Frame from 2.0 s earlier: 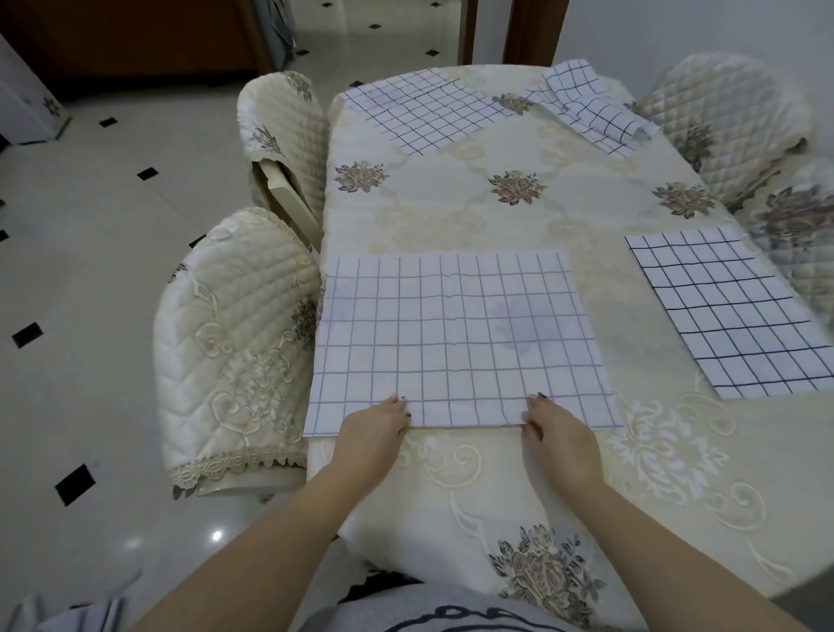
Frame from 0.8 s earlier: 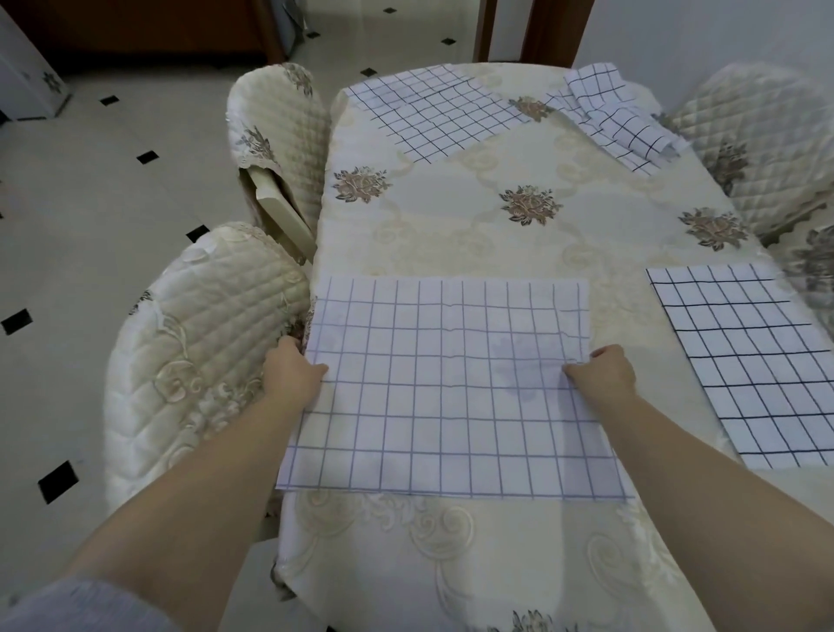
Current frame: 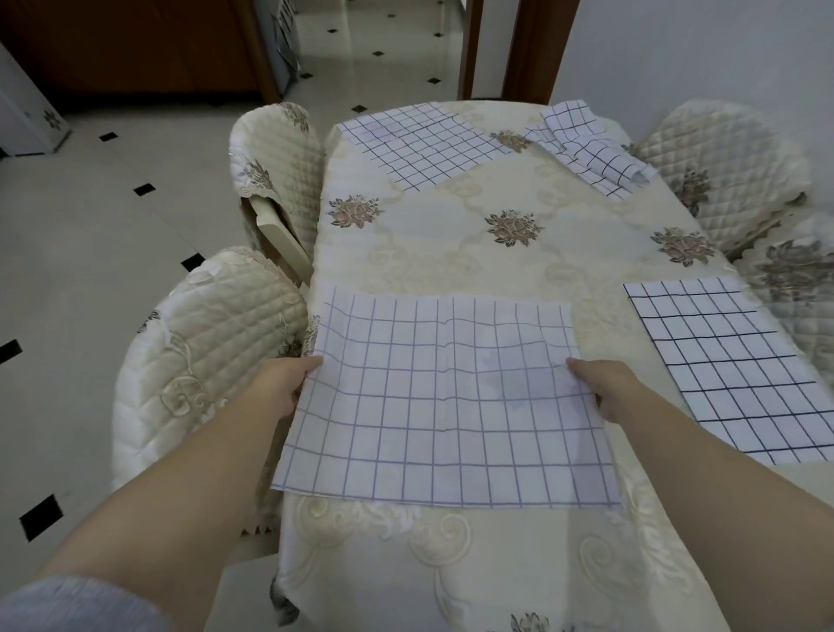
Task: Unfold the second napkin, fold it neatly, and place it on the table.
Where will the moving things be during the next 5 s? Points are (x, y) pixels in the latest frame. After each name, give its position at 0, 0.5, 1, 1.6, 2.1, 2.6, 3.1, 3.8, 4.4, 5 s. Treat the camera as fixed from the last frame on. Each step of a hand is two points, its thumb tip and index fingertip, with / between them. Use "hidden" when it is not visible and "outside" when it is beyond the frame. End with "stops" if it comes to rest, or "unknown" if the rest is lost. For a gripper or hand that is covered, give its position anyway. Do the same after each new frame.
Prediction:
white grid-patterned napkin: (446, 394) (454, 399) (449, 398) (467, 389) (472, 354) (464, 359) (441, 363) (386, 302) (389, 410) (389, 413)
left hand: (326, 362)/(323, 374) (373, 324)/(371, 330) (450, 315)/(451, 322) (443, 307)/(482, 328) (391, 319)/(396, 350) (417, 324)/(440, 360) (363, 330)/(376, 335) (302, 278)/(311, 252) (321, 383)/(332, 373) (314, 426)/(308, 427)
right hand: (561, 357)/(576, 372) (542, 323)/(547, 328) (474, 307)/(473, 314) (471, 310)/(503, 323) (492, 286)/(484, 288) (507, 275)/(495, 278) (508, 318)/(503, 321) (453, 258)/(444, 242) (453, 363)/(451, 355) (464, 427)/(466, 426)

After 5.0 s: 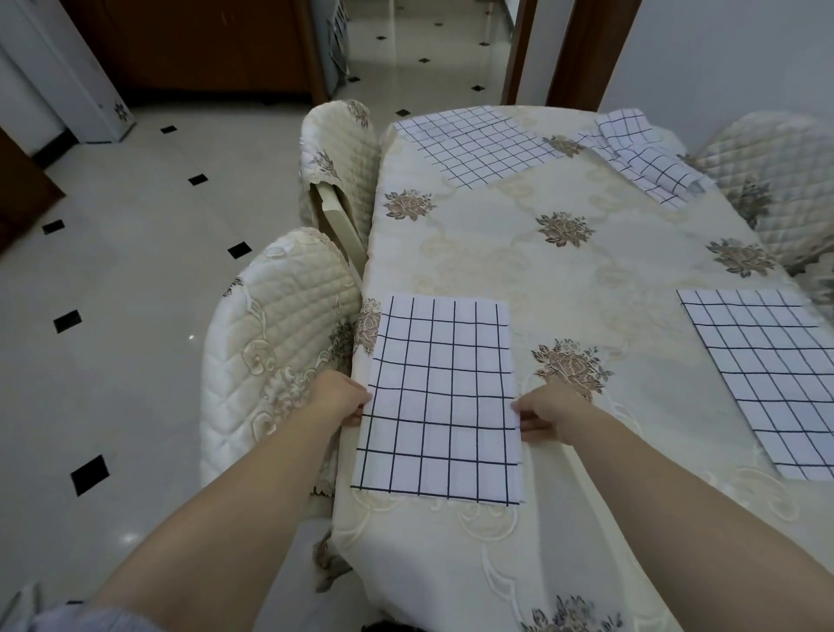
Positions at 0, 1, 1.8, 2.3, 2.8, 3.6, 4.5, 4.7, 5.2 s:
white grid-patterned napkin: (440, 394) (445, 386) (443, 385) (445, 388) (441, 386) (436, 375) (439, 369) stops
left hand: (369, 400)/(365, 399) (362, 388)/(355, 394) (414, 457)/(396, 378) (365, 414)/(363, 406) (362, 414)/(360, 415) (359, 397)/(362, 404) (406, 453)/(401, 377) (397, 467)/(401, 376) (410, 347)/(394, 323)
right hand: (513, 413)/(515, 413) (522, 379)/(531, 384) (475, 443)/(489, 385) (525, 417)/(538, 425) (510, 420)/(523, 420) (507, 413)/(519, 412) (411, 448)/(414, 391) (445, 459)/(446, 387) (453, 353)/(463, 318)

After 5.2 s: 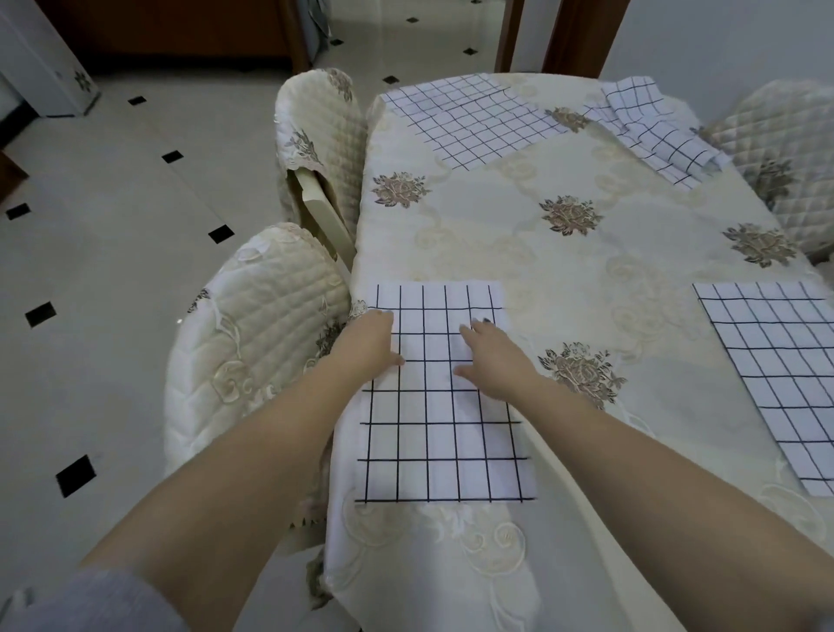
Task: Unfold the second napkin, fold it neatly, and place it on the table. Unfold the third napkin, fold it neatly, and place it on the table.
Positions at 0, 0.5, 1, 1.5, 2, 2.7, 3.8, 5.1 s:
left hand: (405, 357)/(386, 331) (424, 356)/(397, 293) (413, 292)/(386, 269) (355, 301)/(372, 300) (112, 464)/(158, 436) outside outside (82, 72)/(98, 82)
right hand: (452, 364)/(463, 323) (424, 346)/(433, 285) (465, 330)/(488, 286) (527, 303)/(508, 302) (293, 368)/(264, 389) outside outside (165, 85)/(153, 81)

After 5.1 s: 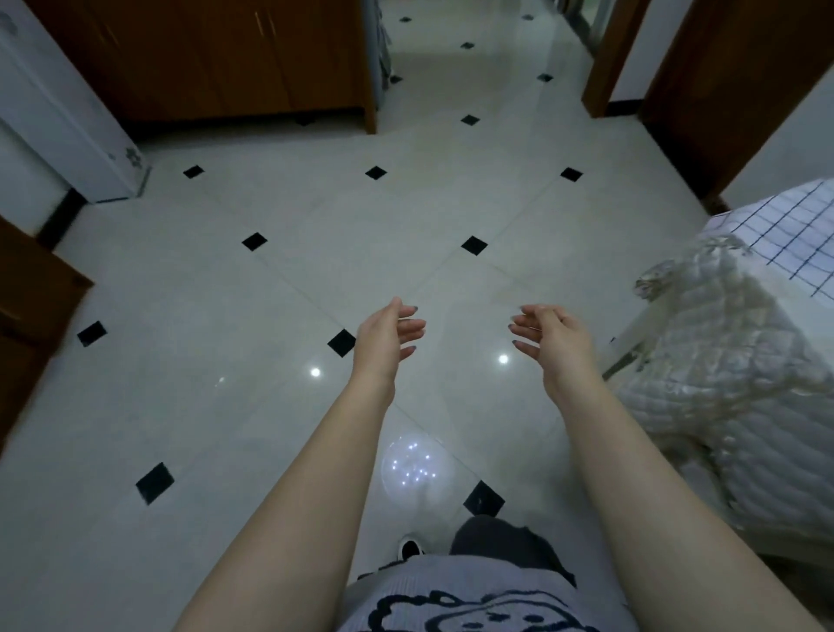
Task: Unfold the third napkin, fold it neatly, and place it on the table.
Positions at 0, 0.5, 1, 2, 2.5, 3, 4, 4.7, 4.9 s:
white grid-patterned napkin: (792, 235) (792, 235) (792, 235) (792, 235) (792, 235) (792, 235) (792, 235) outside outside
left hand: (396, 302)/(418, 312) (469, 182)/(483, 194) (555, 105)/(566, 117) (699, 57)/(701, 71) outside outside outside (820, 281)/(823, 297) (823, 273)/(827, 297)
right hand: (536, 313)/(521, 310) (577, 208)/(565, 204) (651, 136)/(641, 130) (762, 97)/(752, 94) outside outside (809, 232)/(805, 240) (762, 250)/(752, 260) (775, 244)/(779, 230)

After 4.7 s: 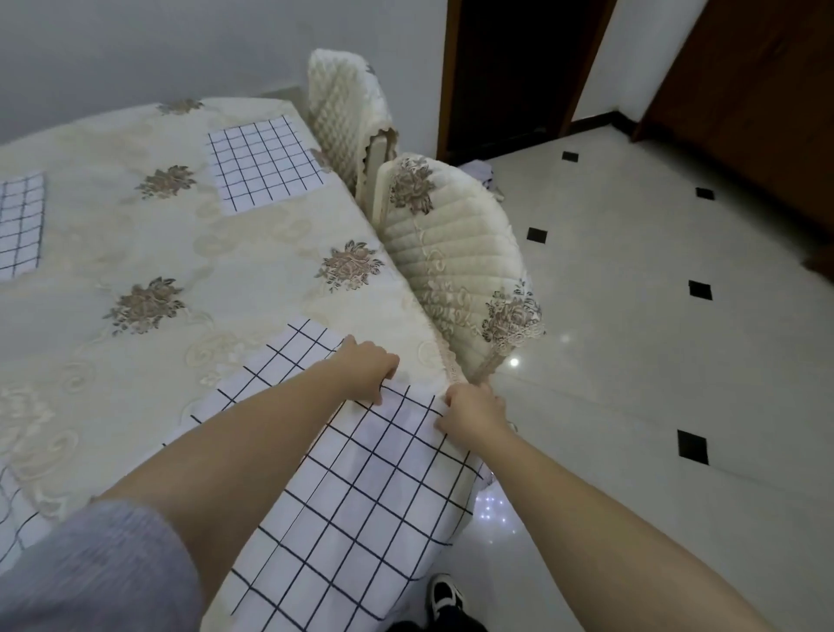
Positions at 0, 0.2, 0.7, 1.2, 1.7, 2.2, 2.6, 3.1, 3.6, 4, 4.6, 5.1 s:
white grid-patterned napkin: (332, 469) (337, 478) (312, 483) (269, 394) (232, 208) (181, 155) (210, 254) (270, 308) (294, 341) (300, 344) (282, 356) (277, 369)
left hand: (381, 395)/(384, 371) (380, 400)/(377, 377) (311, 366)/(283, 354) (189, 272)/(167, 269) (60, 65)/(63, 69) (40, 73)/(44, 76) (167, 261)/(177, 256) (241, 364)/(252, 356) (294, 427)/(261, 373) (276, 427)/(244, 402) (221, 463)/(205, 453) (211, 481)/(203, 495)
right hand: (440, 417)/(445, 409) (439, 409)/(448, 410) (396, 360)/(424, 360) (331, 244)/(347, 248) (264, 45)/(272, 53) (264, 46)/(262, 56) (322, 203)/(314, 206) (361, 304)/(356, 307) (384, 374)/(380, 369) (361, 405)/(372, 367) (374, 398)/(385, 365) (378, 395)/(386, 391)

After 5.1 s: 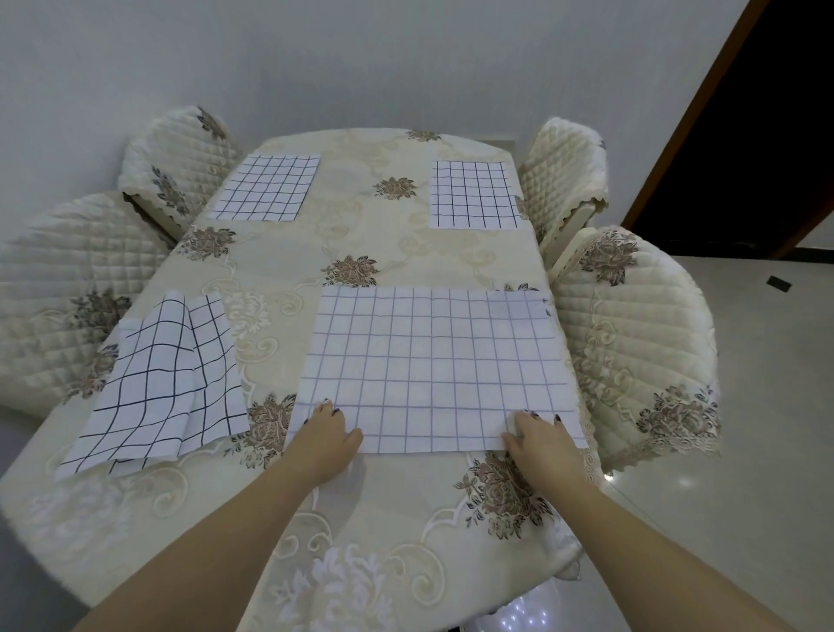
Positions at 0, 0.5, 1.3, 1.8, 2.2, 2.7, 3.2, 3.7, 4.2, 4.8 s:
white grid-patterned napkin: (434, 364) (436, 362) (433, 364) (441, 361) (443, 357) (441, 350) (450, 343) (482, 316) (470, 331) (477, 376)
left hand: (352, 426)/(340, 434) (327, 362)/(310, 348) (315, 342)/(314, 350) (338, 317)/(334, 320) (383, 297)/(380, 298) (453, 302)/(452, 303) (435, 292)/(441, 296) (405, 307)/(396, 328) (409, 308)/(414, 312) (417, 347)/(419, 343)
right hand: (510, 428)/(516, 428) (547, 367)/(560, 359) (540, 372)/(559, 372) (537, 329)/(555, 338) (499, 307)/(506, 314) (460, 295)/(461, 297) (473, 287)/(477, 296) (504, 257)/(498, 260) (526, 294)/(517, 286) (529, 351)/(521, 349)

